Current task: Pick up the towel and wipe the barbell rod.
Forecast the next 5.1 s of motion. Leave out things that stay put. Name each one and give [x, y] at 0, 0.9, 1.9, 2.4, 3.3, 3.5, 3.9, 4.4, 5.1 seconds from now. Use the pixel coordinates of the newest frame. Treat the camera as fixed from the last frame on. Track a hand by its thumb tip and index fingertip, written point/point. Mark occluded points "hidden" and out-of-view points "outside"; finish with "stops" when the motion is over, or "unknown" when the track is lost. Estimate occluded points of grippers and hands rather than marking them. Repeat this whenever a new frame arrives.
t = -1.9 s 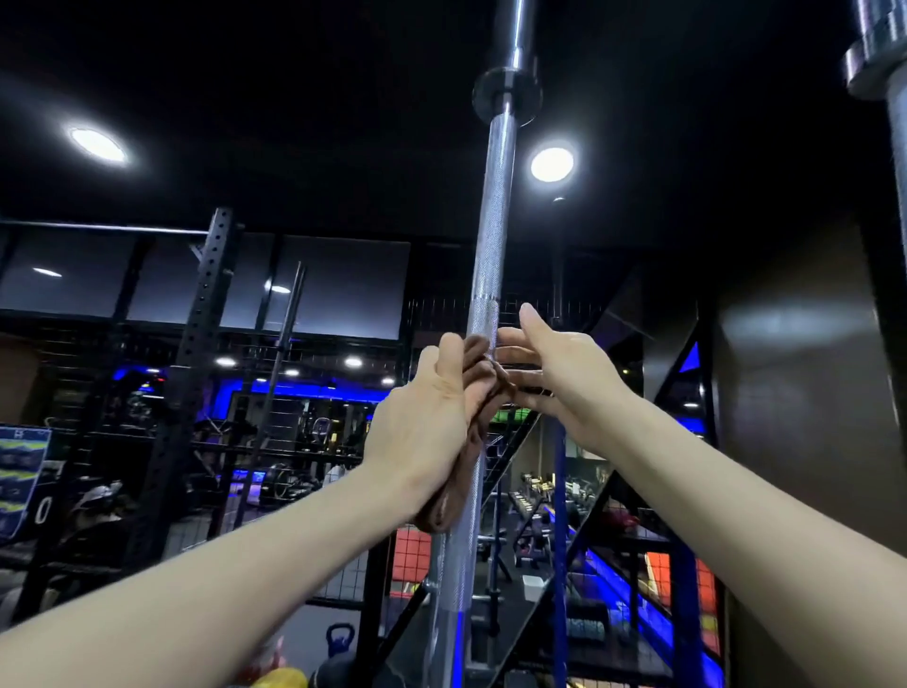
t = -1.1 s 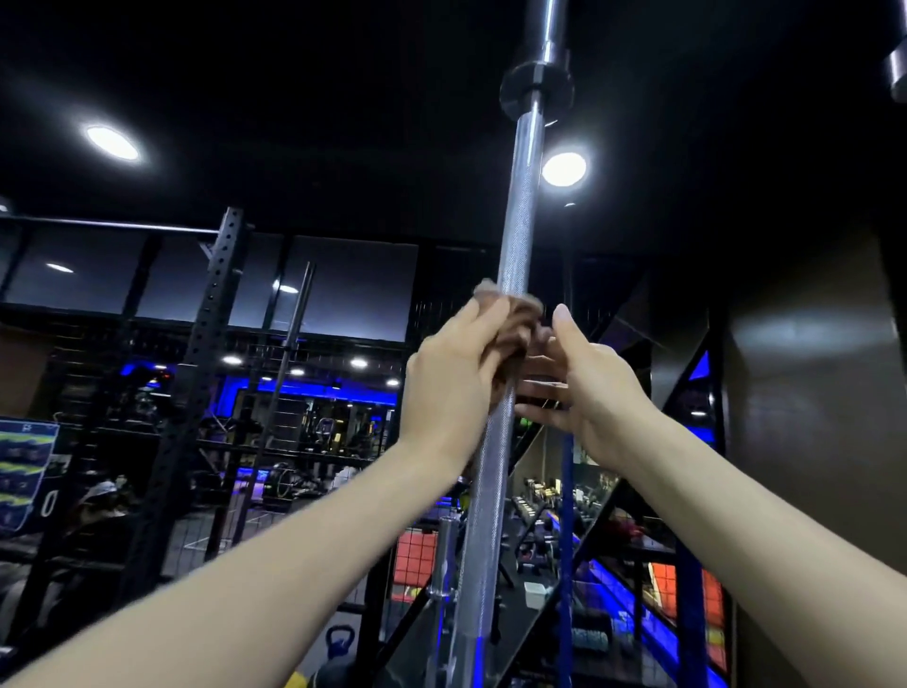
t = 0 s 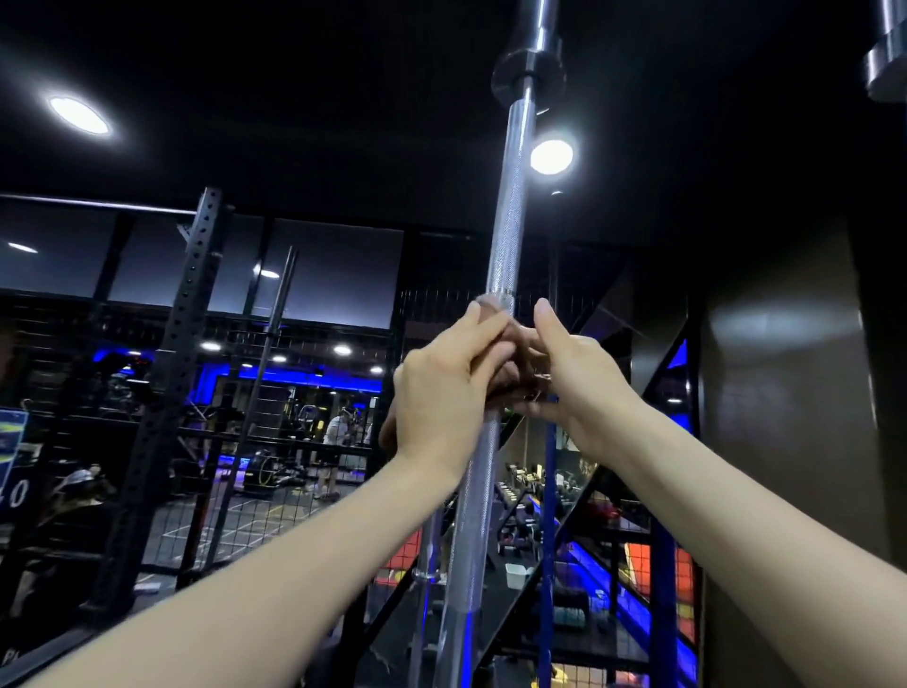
brown towel: [513, 369] [487, 390] [481, 439] [482, 488] [470, 638] [471, 546] outside outside [424, 650]
left hand: [513, 346]/[518, 307] [491, 348]/[492, 331] [473, 401]/[478, 384] [474, 456]/[473, 424] [467, 605]/[468, 559] [466, 511]/[468, 479] [449, 666]/[465, 618] [375, 618]/[380, 605] [355, 493]/[413, 558]
right hand: [535, 299]/[489, 334] [524, 320]/[485, 339] [517, 417]/[475, 442] [518, 465]/[469, 492] [525, 522]/[482, 551] [518, 518]/[461, 557] [504, 557]/[456, 581] [348, 677]/[340, 664] [420, 573]/[437, 490]

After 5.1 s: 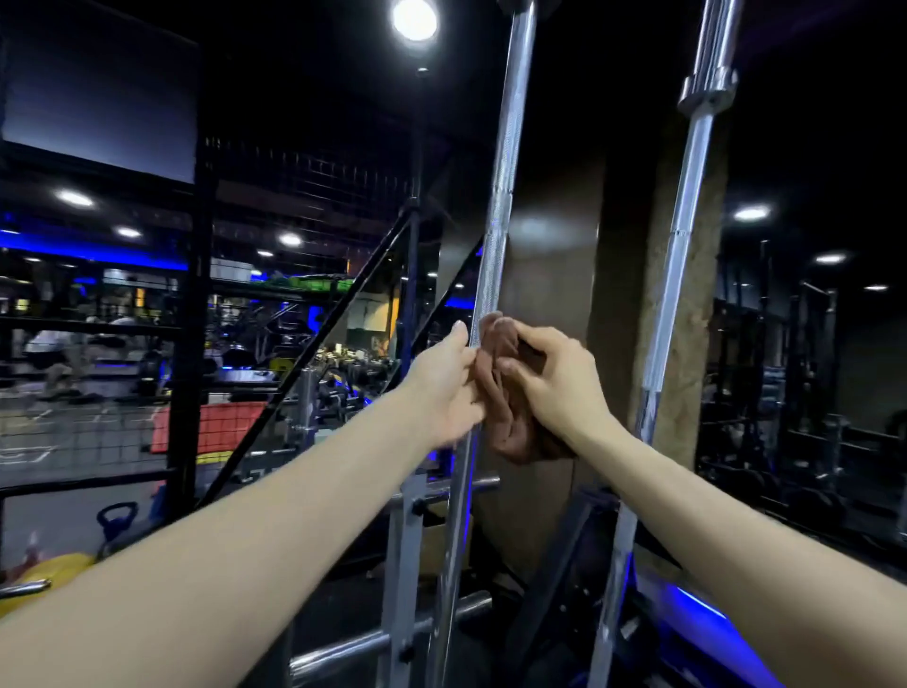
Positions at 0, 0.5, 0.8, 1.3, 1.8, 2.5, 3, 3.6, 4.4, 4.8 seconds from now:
brown towel: [507, 397] [470, 284] [470, 314] [469, 363] [464, 399] [456, 395] [455, 429] [458, 420] [451, 520] [458, 465]
left hand: [461, 325]/[515, 352] [432, 322]/[447, 336] [438, 351]/[449, 361] [450, 372]/[460, 381] [447, 389]/[460, 398] [440, 409]/[456, 421] [433, 413]/[447, 428] [438, 419]/[457, 434] [435, 462]/[449, 475] [434, 468]/[453, 482]
right hand: [503, 364]/[501, 323] [451, 285]/[485, 254] [458, 332]/[461, 312] [459, 378]/[461, 354] [458, 403]/[461, 378] [446, 371]/[446, 353] [454, 401]/[455, 374] [458, 386]/[461, 368] [460, 497]/[448, 477] [468, 441]/[459, 419]

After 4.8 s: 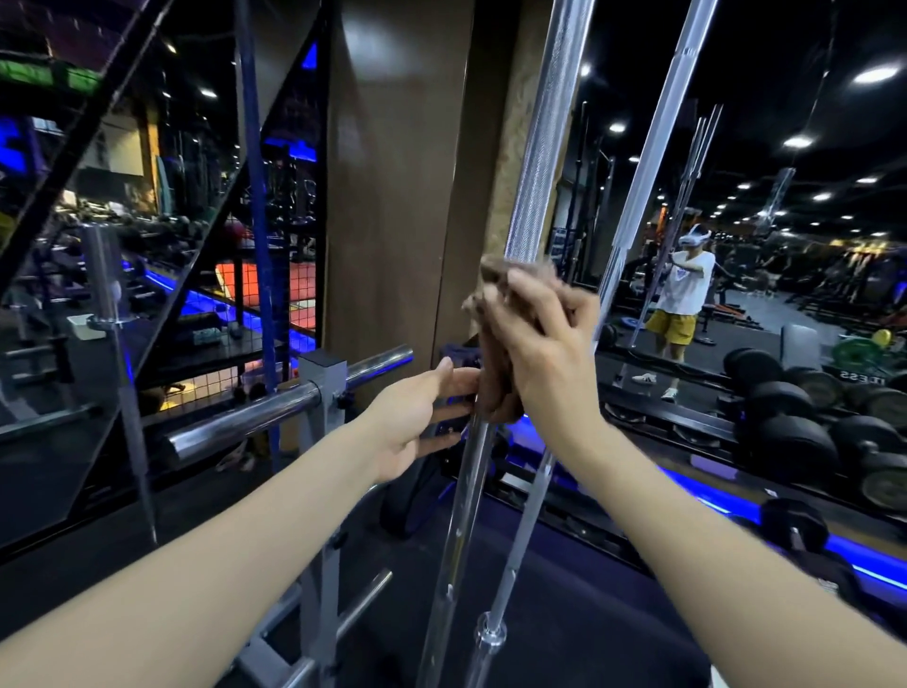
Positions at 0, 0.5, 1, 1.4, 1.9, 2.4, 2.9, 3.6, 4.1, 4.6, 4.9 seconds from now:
brown towel: [495, 355] [493, 365] [482, 447] [467, 489] [482, 418] [481, 436] [480, 426] [461, 480] [456, 478] [449, 498] [463, 486]
left hand: [449, 362]/[486, 377] [443, 380]/[479, 395] [442, 403]/[469, 421] [441, 439]/[461, 455] [440, 441]/[473, 457] [456, 450]/[476, 463] [468, 485]/[466, 475] [470, 515]/[480, 474] [469, 509]/[478, 472] [440, 524]/[454, 500] [446, 554]/[456, 525]
right hand: [506, 323]/[489, 293] [504, 333]/[481, 303] [475, 411]/[462, 382] [469, 477]/[456, 445] [482, 398]/[476, 357] [485, 415]/[475, 375] [477, 398]/[468, 369] [447, 486]/[454, 447] [449, 485]/[446, 447] [446, 507]/[444, 475] [453, 487]/[448, 453]

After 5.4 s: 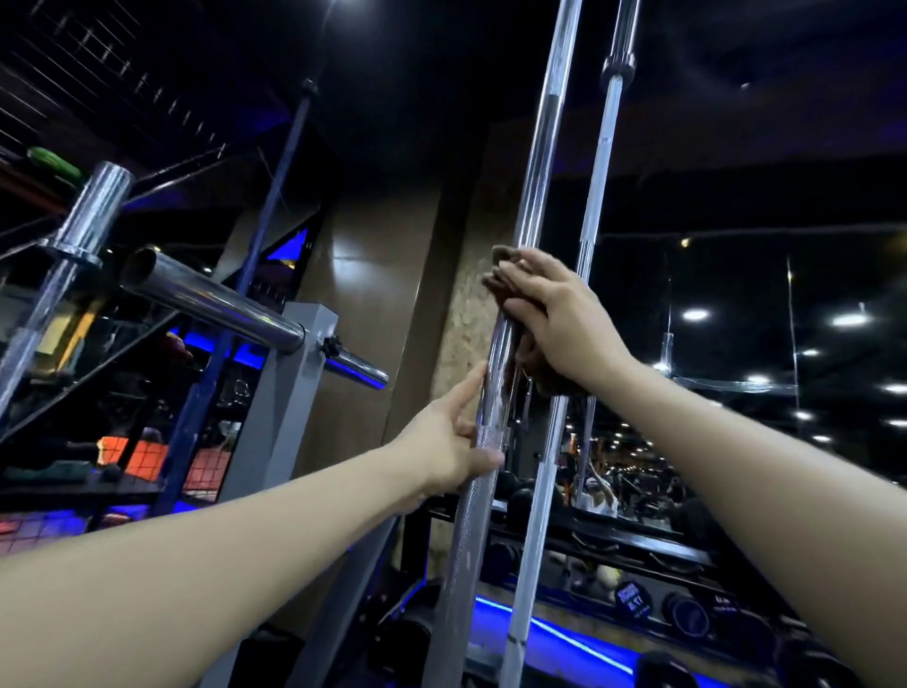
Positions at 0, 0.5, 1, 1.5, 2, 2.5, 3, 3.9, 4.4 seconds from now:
brown towel: [524, 333] [524, 344] [510, 404] [493, 461] [498, 502] [506, 520] [511, 509] [476, 451] [470, 474]
left hand: [501, 458]/[492, 359] [514, 463]/[489, 365] [513, 463]/[483, 386] [491, 484]/[492, 443] [481, 513]/[481, 441] [481, 510]/[479, 430] [478, 509]/[480, 426] [474, 557]/[477, 512] [450, 614]/[453, 537]
right hand: [505, 295]/[500, 256] [508, 318]/[500, 273] [501, 384]/[485, 347] [481, 454]/[466, 413] [492, 461]/[480, 420] [495, 488]/[503, 422] [497, 465]/[497, 412] [480, 502]/[467, 447] [480, 501]/[467, 455]

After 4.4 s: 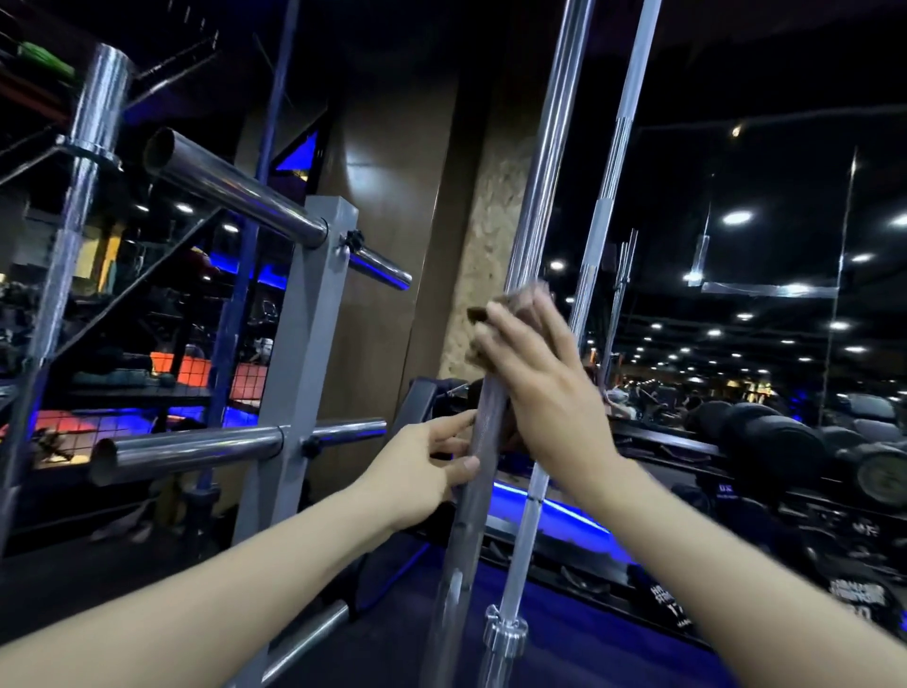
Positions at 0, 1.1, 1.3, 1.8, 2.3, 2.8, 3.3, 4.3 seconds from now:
brown towel: [496, 340] [486, 440] [491, 435] [483, 424] [476, 445] [471, 455] [470, 429] [486, 383]
left hand: [478, 457]/[480, 398] [468, 485]/[471, 434] [467, 487]/[471, 437] [447, 516]/[478, 451] [450, 540]/[474, 515] [439, 555]/[470, 523] [434, 563]/[454, 515] [444, 564]/[463, 523]
right hand: [505, 362]/[492, 325] [483, 435]/[494, 378] [490, 412]/[510, 362] [478, 407]/[517, 356] [478, 413]/[522, 382] [477, 425]/[523, 390] [484, 383]/[525, 349] [498, 330]/[546, 284]

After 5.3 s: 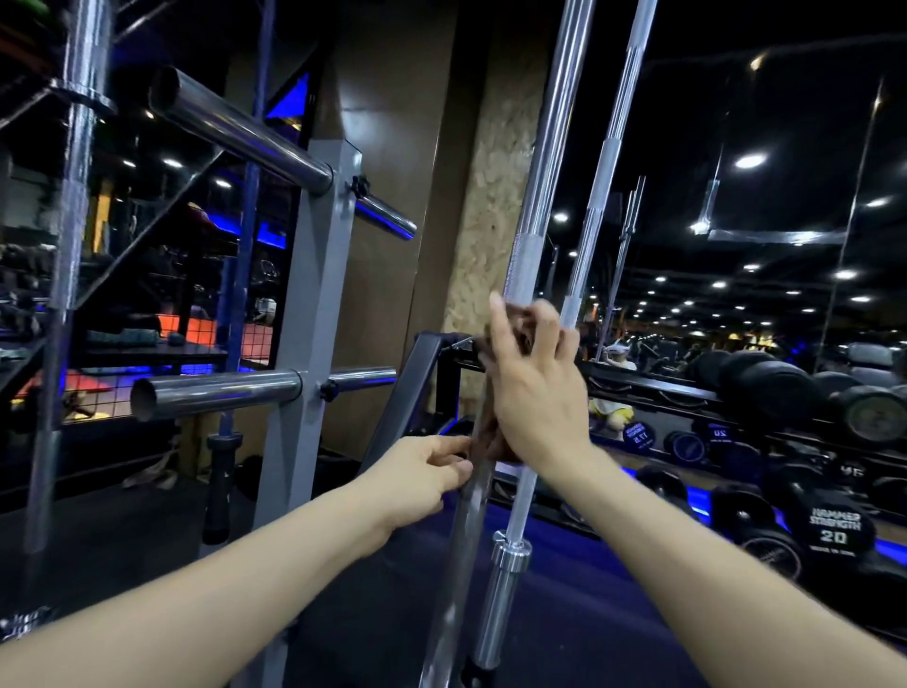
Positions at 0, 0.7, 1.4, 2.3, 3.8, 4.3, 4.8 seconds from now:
brown towel: [496, 383] [496, 361] [506, 415] [573, 605] [646, 641] [644, 530] [569, 226]
left hand: [470, 463]/[475, 437] [468, 453]/[478, 425] [482, 425]/[489, 455] [598, 671]/[560, 606] [627, 602]/[606, 594] [687, 503]/[628, 466] [574, 250]/[586, 210]
right hand: [492, 345]/[499, 296] [512, 290]/[556, 254] [511, 336]/[522, 330] [583, 505]/[561, 512] [651, 571]/[678, 586] [689, 466]/[675, 477] [565, 368]/[569, 379]

